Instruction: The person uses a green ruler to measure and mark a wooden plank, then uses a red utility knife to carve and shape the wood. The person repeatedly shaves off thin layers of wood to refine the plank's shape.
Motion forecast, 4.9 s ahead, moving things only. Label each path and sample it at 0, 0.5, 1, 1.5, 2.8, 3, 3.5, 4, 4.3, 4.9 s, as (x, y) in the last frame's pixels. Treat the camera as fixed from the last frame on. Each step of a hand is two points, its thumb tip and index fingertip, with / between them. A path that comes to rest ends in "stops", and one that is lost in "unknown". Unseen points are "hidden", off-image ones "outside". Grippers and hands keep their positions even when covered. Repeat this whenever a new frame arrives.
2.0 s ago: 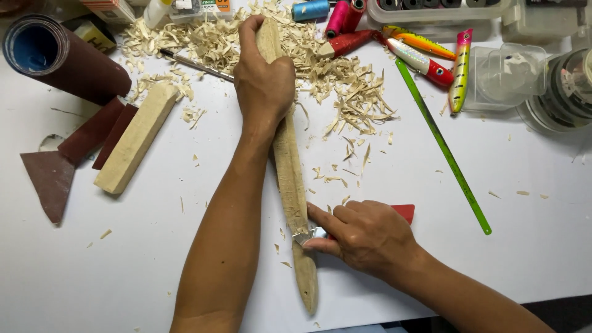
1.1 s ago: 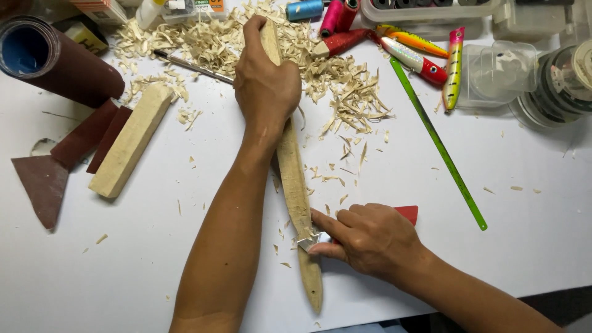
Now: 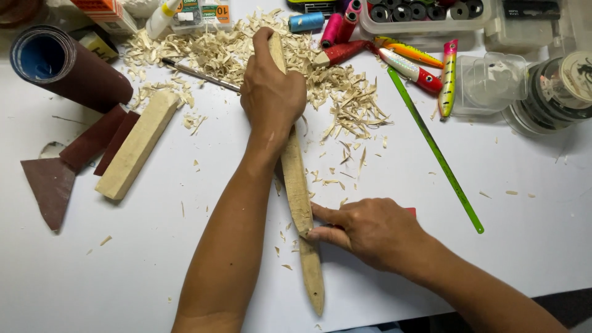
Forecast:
red utility knife: (359, 225) (364, 242) (356, 247) (358, 256) (363, 275) (360, 277) (352, 260) (349, 252) (347, 247) (348, 239)
left hand: (285, 80)/(268, 32) (278, 75)/(264, 31) (276, 74)/(264, 34) (273, 74)/(262, 34) (265, 67)/(256, 31) (269, 67)/(262, 30) (283, 65)/(275, 48) (281, 65)/(276, 52) stops
right hand: (313, 235)/(310, 210) (328, 259)/(320, 227) (309, 268)/(314, 232) (314, 282)/(320, 246) (333, 293)/(330, 255) (329, 292)/(326, 257) (317, 287)/(314, 247) (314, 280)/(311, 244) (313, 278)/(312, 244) (314, 264)/(313, 235)

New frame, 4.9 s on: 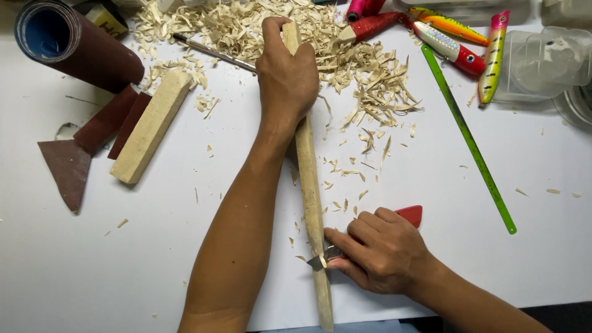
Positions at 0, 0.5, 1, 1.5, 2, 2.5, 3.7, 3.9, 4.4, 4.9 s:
long carved wooden plank: (308, 177) (309, 176) (309, 176) (312, 179) (314, 178) (313, 180) (317, 186) (317, 185) (318, 185) (319, 191)
red utility knife: (365, 239) (368, 238) (371, 235) (372, 237) (376, 236) (369, 238) (379, 238) (380, 237) (412, 205) (373, 252)
left hand: (301, 47)/(294, 32) (299, 47)/(293, 31) (298, 47)/(293, 32) (300, 45)/(293, 32) (300, 44)/(295, 31) (306, 43)/(301, 31) (311, 57)/(314, 47) (310, 58)/(314, 48) (317, 61)/(320, 52) (316, 60)/(320, 52)
right hand: (328, 264)/(328, 231) (329, 259)/(331, 228) (332, 254)/(335, 227) (333, 254)/(336, 226) (337, 252)/(341, 225) (334, 261)/(334, 225) (344, 250)/(342, 222) (343, 249)/(342, 221) (375, 204)/(380, 181) (324, 278)/(345, 244)

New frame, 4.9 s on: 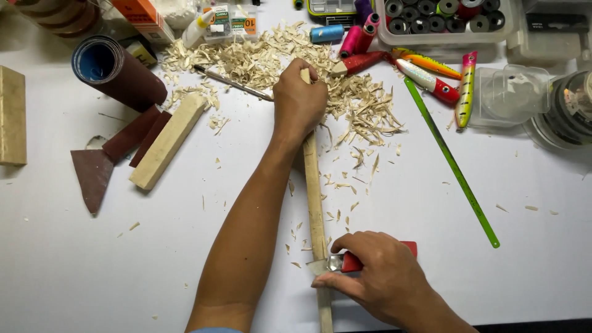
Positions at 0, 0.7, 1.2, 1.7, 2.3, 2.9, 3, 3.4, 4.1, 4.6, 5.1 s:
long carved wooden plank: (314, 203) (315, 204) (309, 198) (295, 154) (302, 162) (307, 158) (309, 160) (303, 171) (282, 205) (289, 221) (328, 219)
red utility knife: (364, 260) (394, 227) (409, 148) (389, 235) (434, 222) (440, 226) (440, 225) (440, 226) (410, 235) (436, 218) (453, 188)
left hand: (313, 89)/(316, 84) (314, 89)/(316, 83) (317, 80)/(312, 75) (233, 21)/(222, 27) (298, 239)/(289, 200) (366, 212)/(390, 173) (363, 187)/(386, 149) (209, 131)/(224, 113) (355, 221)/(354, 205) (360, 243)/(333, 231) (337, 201)/(341, 219)
right hand: (317, 284)/(337, 253) (374, 226)/(400, 244) (380, 158)/(382, 145) (356, 253)/(351, 226) (395, 246)/(386, 226) (399, 249)/(392, 227) (399, 248)/(391, 226) (403, 249)/(391, 224) (388, 253)/(367, 224) (392, 236)/(398, 234) (438, 189)/(431, 135)

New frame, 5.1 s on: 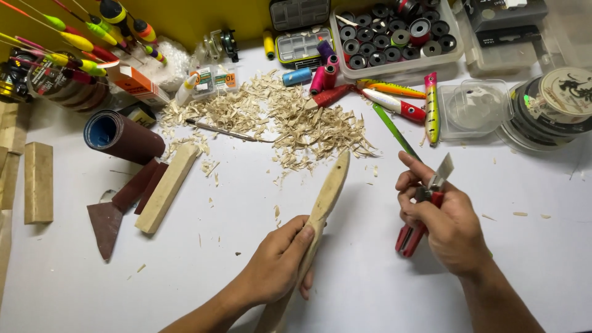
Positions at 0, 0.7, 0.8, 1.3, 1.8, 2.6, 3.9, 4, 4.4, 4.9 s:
long carved wooden plank: (308, 246) (311, 233) (313, 235) (313, 238) (313, 239) (312, 239) (317, 238) (315, 238) stops
red utility knife: (424, 205) (367, 231) (364, 233) (359, 239) (359, 242) (357, 244) (368, 235) (367, 236) (363, 236) (358, 242)
left hand: (313, 228)/(321, 245) (320, 228)/(334, 229) (320, 228)/(337, 229) (322, 231)/(327, 244) (322, 231)/(325, 245) (323, 232)/(323, 247) (337, 246)/(320, 242) (335, 247)/(316, 240) (321, 254)/(323, 229) (319, 254)/(324, 249)
right hand: (408, 208)/(398, 157) (346, 221)/(346, 227) (343, 220)/(352, 236) (338, 223)/(351, 237) (335, 230)/(346, 241) (334, 230)/(344, 238) (346, 221)/(362, 238) (345, 222)/(359, 239) (340, 222)/(353, 238) (335, 229)/(345, 238)

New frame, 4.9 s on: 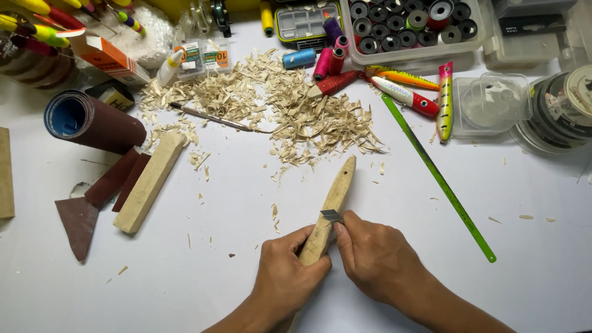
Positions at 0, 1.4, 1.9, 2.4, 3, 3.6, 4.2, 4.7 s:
red utility knife: (362, 245) (388, 236) (367, 239) (365, 242) (367, 247) (366, 240) (365, 242) (369, 237)
left hand: (321, 259)/(326, 253) (322, 258)/(324, 249) (324, 263)/(323, 260) (319, 262)/(309, 262) (321, 264)/(322, 261) (325, 264)/(318, 262) (325, 263)/(324, 260) (324, 255)/(323, 230)
right hand: (338, 231)/(347, 239) (359, 219)/(381, 239) (342, 221)/(353, 234) (339, 222)/(351, 230) (338, 231)/(349, 243) (341, 219)/(351, 229) (340, 221)/(353, 232) (342, 215)/(357, 229)

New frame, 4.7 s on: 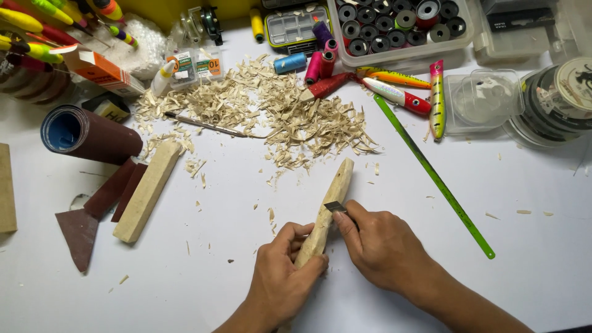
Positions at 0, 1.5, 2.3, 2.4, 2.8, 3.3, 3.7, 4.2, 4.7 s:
long carved wooden plank: (313, 247) (307, 243) (309, 243) (309, 244) (310, 243) (302, 241) (299, 242) (298, 245) (308, 250)
red utility knife: (365, 239) (356, 255) (361, 249) (360, 251) (366, 260) (378, 227) (366, 238) (360, 241) (369, 233)
left hand: (321, 258)/(320, 233) (318, 243)/(317, 226) (322, 246)/(319, 227) (323, 246)/(320, 227) (323, 246)/(320, 228) (301, 232)/(307, 210) (297, 231)/(305, 202) (305, 233)/(319, 234) (310, 242)/(330, 239)
right hand: (338, 218)/(354, 231) (330, 235)/(347, 249) (334, 230)/(348, 241) (334, 230)/(348, 244) (334, 233)/(351, 252) (358, 210)/(336, 202) (339, 232)/(330, 198) (333, 236)/(320, 203) (341, 227)/(341, 185)

